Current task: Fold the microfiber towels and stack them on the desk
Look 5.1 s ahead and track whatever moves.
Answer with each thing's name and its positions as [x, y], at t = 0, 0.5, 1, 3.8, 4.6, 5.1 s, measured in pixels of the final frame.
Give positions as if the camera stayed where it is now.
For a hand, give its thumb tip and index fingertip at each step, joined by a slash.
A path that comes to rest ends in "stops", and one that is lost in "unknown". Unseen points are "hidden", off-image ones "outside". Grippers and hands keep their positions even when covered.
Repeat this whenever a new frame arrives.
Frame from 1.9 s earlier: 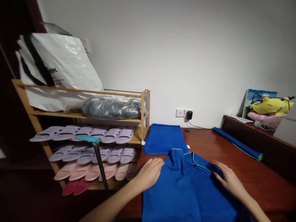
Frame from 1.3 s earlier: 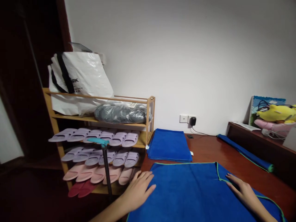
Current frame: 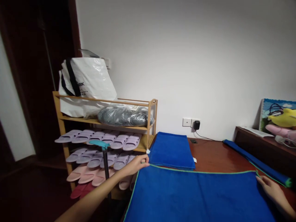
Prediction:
blue towel with green trim: [199, 197] [192, 180] [189, 182] [199, 195] [198, 193] [196, 194]
left hand: [150, 164]/[147, 165] [154, 147]/[153, 149] [155, 147]/[159, 147] outside/[164, 207] outside/[163, 207] outside/[160, 206]
right hand: [255, 176]/[256, 181] [238, 162]/[239, 162] [233, 159]/[231, 157] unknown

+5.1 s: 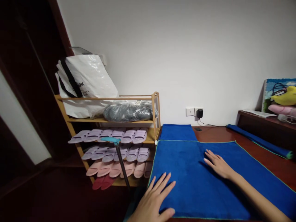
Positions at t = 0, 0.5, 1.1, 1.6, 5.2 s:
blue towel with green trim: [206, 171] [207, 172] [207, 171] [206, 174] [216, 159]
left hand: [171, 211]/[176, 183] [151, 202]/[159, 186] [163, 170]/[166, 158] [168, 145]/[166, 137] [164, 109]/[160, 110]
right hand: [207, 161]/[205, 152] [271, 189]/[261, 174] [259, 170]/[256, 160] [230, 146]/[231, 142] [287, 128]/[284, 119]

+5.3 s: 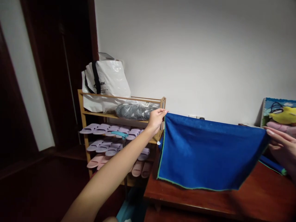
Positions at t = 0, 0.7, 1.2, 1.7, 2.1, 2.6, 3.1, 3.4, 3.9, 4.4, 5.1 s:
blue towel with green trim: [209, 154] [205, 151] [208, 159] [199, 189] [189, 179] [183, 173] [185, 175] [184, 176] [189, 186] [191, 188] [190, 194]
stack of folded blue towels: [161, 139] [161, 139] [161, 139] [161, 139] [161, 139] [161, 139] [161, 139] [161, 139] [161, 139] [182, 140] [182, 148]
left hand: [170, 110]/[167, 112] [165, 116]/[164, 115] [150, 112]/[146, 113] [154, 143]/[153, 146] [161, 144]/[160, 146] [173, 146]/[176, 143] [170, 153]/[168, 144] [170, 153]/[168, 145] unknown

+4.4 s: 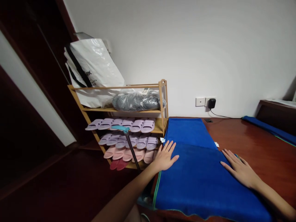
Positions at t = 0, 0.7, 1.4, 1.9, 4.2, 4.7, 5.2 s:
blue towel with green trim: [203, 179] [203, 187] [202, 185] [207, 184] [224, 148] [218, 138] [195, 150]
stack of folded blue towels: [190, 133] [190, 141] stops
left hand: [179, 156]/[176, 143] [178, 169]/[176, 152] [169, 161]/[172, 157] [164, 158]/[161, 156] [144, 94]/[145, 100] [142, 84]/[142, 92] [164, 111]/[163, 113]
right hand: [222, 165]/[222, 151] [231, 185]/[229, 165] [242, 179]/[238, 169] [253, 172]/[249, 170] unknown

